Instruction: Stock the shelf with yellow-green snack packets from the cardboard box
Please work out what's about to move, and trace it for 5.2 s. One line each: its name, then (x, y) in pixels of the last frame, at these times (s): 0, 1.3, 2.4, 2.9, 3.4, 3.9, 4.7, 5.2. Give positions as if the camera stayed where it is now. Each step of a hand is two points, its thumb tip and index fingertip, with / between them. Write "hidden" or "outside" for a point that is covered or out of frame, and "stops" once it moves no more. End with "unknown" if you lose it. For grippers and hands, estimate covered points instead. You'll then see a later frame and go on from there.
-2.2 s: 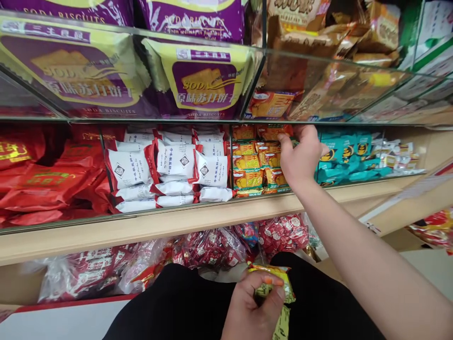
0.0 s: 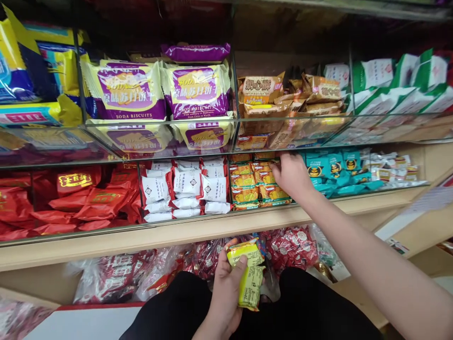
yellow-green snack packet: (245, 254) (259, 265) (246, 262) (253, 264) (302, 196) (294, 178) (292, 180) (293, 183)
yellow-green snack packet: (250, 287) (255, 303) (248, 306) (249, 303) (249, 298) (259, 305) (257, 294) (254, 266)
left hand: (248, 253)/(233, 238) (241, 250)/(248, 245) (247, 260)/(236, 240) (255, 265)/(250, 255) (251, 262)/(246, 250) (262, 277)/(260, 269) (257, 275)/(252, 259) (241, 255)/(235, 238)
right hand: (275, 165)/(278, 158) (275, 238)/(271, 254) (255, 282)/(252, 267) (262, 268)/(261, 265) (303, 206)/(302, 201) (298, 184)/(300, 183) (301, 194)/(297, 185) (255, 273)/(255, 262)

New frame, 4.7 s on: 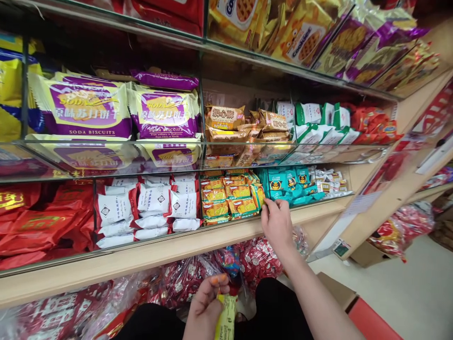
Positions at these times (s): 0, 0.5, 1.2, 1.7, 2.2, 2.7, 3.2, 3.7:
yellow-green snack packet: (226, 318) (223, 287) (225, 288) (226, 289) (211, 312) (211, 302) (237, 327) (270, 186)
left hand: (226, 296)/(223, 279) (210, 277)/(205, 259) (210, 273)/(208, 290) (205, 273)/(208, 286) (212, 281)/(206, 264) (198, 279)/(188, 258) (241, 310)/(223, 264) (234, 300)/(237, 288)
right hand: (266, 208)/(263, 201) (223, 295)/(225, 283) (242, 278)/(238, 290) (248, 281)/(243, 283) outside (215, 309)/(217, 286) (235, 303)/(227, 288) (278, 188)/(289, 190)

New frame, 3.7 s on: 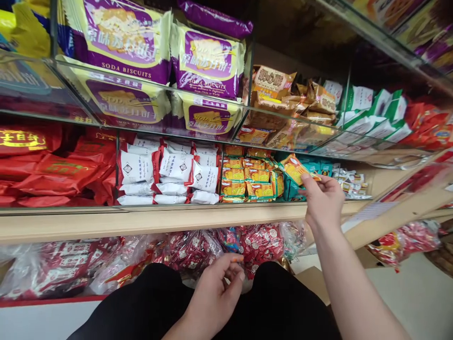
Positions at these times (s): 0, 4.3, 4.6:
yellow-green snack packet: (296, 171) (281, 158) (281, 158)
left hand: (244, 271)/(247, 261) (242, 281)/(244, 274) (267, 254)/(267, 249)

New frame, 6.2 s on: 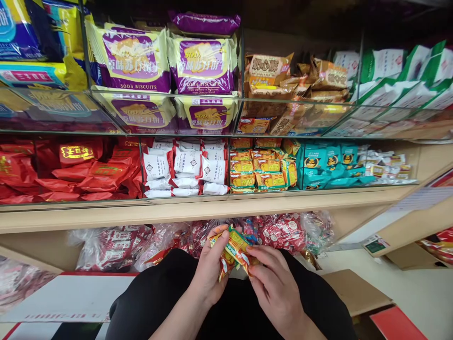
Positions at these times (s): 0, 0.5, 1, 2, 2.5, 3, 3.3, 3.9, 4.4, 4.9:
yellow-green snack packet: (239, 249) (244, 268) (258, 274) (270, 193) (288, 149) (283, 145) (287, 147) (285, 148) (290, 147) (290, 147)
yellow-green snack packet: (222, 257) (225, 248) (240, 268) (214, 250) (225, 259) (231, 265) (235, 268) (239, 266) (225, 250) (244, 273)
left hand: (228, 233)/(227, 227) (238, 243)/(235, 236) (268, 281)/(251, 255) (231, 242)/(227, 233) (246, 261)/(240, 250) (255, 273)/(246, 259) (257, 277)/(251, 261) (257, 271)/(253, 252) (218, 232)/(220, 221) (235, 238)/(238, 233)
right hand: (255, 268)/(248, 272) (258, 269)/(258, 242) (263, 248)/(263, 254) (275, 205)/(277, 190) (289, 154)/(292, 150) (282, 147)/(287, 150) (282, 153)/(284, 147) (285, 153)/(284, 147) (230, 258)/(232, 251) (244, 266)/(242, 240)

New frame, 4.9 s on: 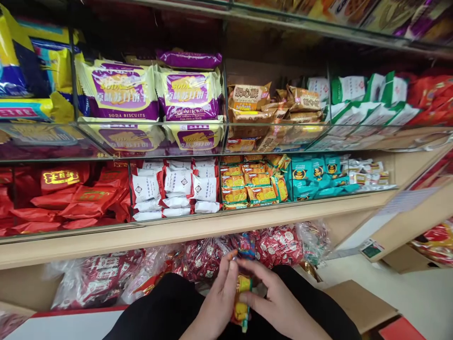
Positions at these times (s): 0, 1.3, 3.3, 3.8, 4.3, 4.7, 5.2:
yellow-green snack packet: (242, 298) (261, 193) stops
yellow-green snack packet: hidden hidden hidden hidden (262, 287) (243, 275) (244, 273)
yellow-green snack packet: hidden hidden hidden hidden hidden (237, 327) (232, 335)
left hand: (231, 259)/(235, 252) (252, 273)/(249, 268) unknown
right hand: (242, 291)/(239, 260) (264, 199)/(263, 189) unknown

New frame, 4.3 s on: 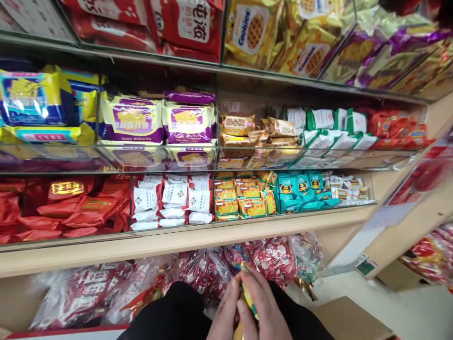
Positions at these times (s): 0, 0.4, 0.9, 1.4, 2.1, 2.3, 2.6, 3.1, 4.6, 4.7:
yellow-green snack packet: (248, 295) (230, 284) (232, 282) (243, 289) (243, 306) (251, 328) (245, 232) (235, 208) (252, 208) (252, 207)
yellow-green snack packet: hidden (226, 314) (231, 310) (244, 318) outside outside (246, 339) (237, 331) (235, 305) (234, 304)
yellow-green snack packet: hidden (223, 334) outside outside outside hidden hidden hidden (225, 324) (225, 324)
right hand: (244, 296)/(245, 271) (236, 295)/(240, 271) (252, 285)/(251, 280) (265, 282)/(262, 283) (259, 312)/(255, 289) (252, 333)/(242, 291) (251, 237)/(254, 222) (233, 213)/(232, 208) (257, 215)/(251, 213) (258, 216)/(251, 213)

